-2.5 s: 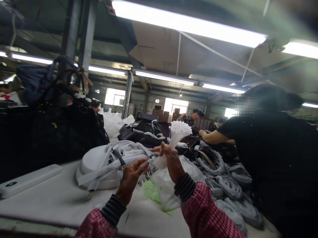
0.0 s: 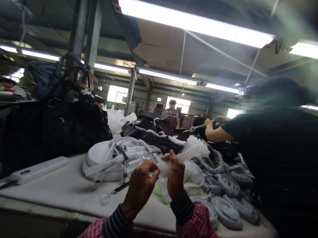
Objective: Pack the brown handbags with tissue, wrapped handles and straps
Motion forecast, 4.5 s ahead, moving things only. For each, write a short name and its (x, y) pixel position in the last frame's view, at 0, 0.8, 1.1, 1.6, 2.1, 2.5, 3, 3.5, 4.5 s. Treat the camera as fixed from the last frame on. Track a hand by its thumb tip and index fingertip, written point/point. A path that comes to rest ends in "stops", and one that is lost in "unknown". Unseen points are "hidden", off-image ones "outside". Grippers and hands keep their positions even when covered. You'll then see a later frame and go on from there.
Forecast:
bundle of white plastic tag fasteners: (182, 156) (182, 167) (184, 170) (184, 172) (183, 174) (180, 175) (177, 175) (175, 167) hidden
left hand: (158, 170)/(157, 172) (158, 179)/(158, 184) (160, 178)/(159, 184) (154, 173)/(152, 178) (159, 175)/(157, 180) (158, 179)/(155, 187) (151, 176)/(153, 176) (159, 174)/(161, 165) (152, 174)/(154, 176)
right hand: (172, 153)/(164, 161) (173, 162)/(165, 167) (176, 163)/(167, 168) (178, 164)/(168, 169) (174, 166)/(165, 170) (172, 169)/(162, 172) (172, 170)/(163, 174) (167, 163)/(158, 161) (162, 181)/(162, 178)

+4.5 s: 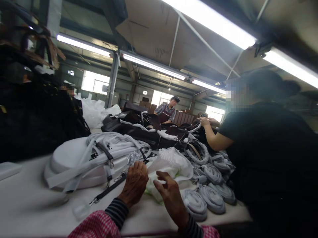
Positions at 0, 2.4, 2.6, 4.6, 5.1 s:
bundle of white plastic tag fasteners: hidden hidden (167, 220) outside outside
left hand: (142, 172)/(144, 174) (147, 188)/(148, 193) (148, 189)/(150, 192) unknown

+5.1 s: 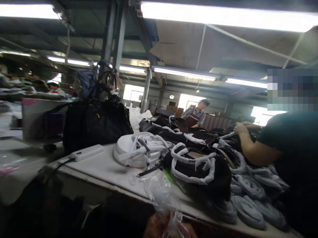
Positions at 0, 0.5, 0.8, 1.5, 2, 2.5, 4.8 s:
bundle of white plastic tag fasteners: (174, 207) (166, 205) (169, 209) (161, 198) (167, 196) (162, 195) (163, 197)

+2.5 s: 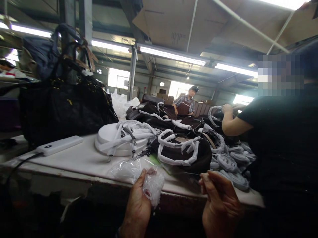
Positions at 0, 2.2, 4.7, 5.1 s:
bundle of white plastic tag fasteners: (146, 180) (148, 181) (155, 170) (150, 165)
clear plastic bag: (137, 175) (139, 174) (143, 163) (140, 161)
right hand: (203, 176)/(207, 173) (207, 199)/(203, 197) (154, 183)/(170, 158) (150, 177)/(157, 159)

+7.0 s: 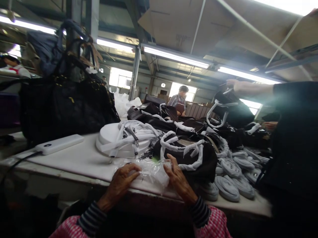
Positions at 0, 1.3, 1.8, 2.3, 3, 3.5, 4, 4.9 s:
bundle of white plastic tag fasteners: (152, 171) (144, 170) (146, 168) (150, 168) (149, 168) (150, 168) (151, 170) (162, 175)
clear plastic bag: (145, 169) (137, 168) (139, 166) (142, 166) (142, 165) (144, 164) (145, 166) (153, 170)
left hand: (140, 172)/(141, 173) (139, 175)/(141, 175) (146, 174)/(149, 172) (148, 173)/(150, 174) (145, 168)/(146, 172) (148, 173)/(152, 172) (147, 174)/(151, 171) (156, 177)/(155, 173)
right hand: (166, 165)/(167, 156) (157, 180)/(154, 178) (156, 178)/(153, 175) (157, 176)/(154, 174) (157, 177)/(151, 171) (156, 178)/(151, 174) (162, 182)/(156, 180) (174, 183)/(175, 171)

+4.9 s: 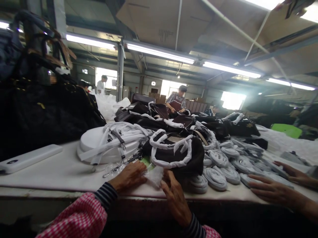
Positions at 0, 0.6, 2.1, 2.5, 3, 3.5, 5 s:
bundle of white plastic tag fasteners: (152, 175) (141, 174) (141, 172) (138, 177) (133, 176) (153, 201) (179, 221)
clear plastic bag: (142, 172) (126, 171) (135, 170) (129, 175) (124, 167) (143, 181) (174, 204)
left hand: (145, 178)/(145, 174) (141, 177)/(143, 172) (135, 170)/(139, 167) (136, 169)/(138, 171) (137, 176)/(139, 180) (152, 180)/(151, 184) (173, 205)/(170, 198)
right hand: (163, 182)/(164, 169) (145, 181)/(144, 162) (147, 175)/(144, 173) (139, 184)/(144, 176) (145, 179)/(144, 180) (153, 176)/(156, 176) (179, 192)/(181, 202)

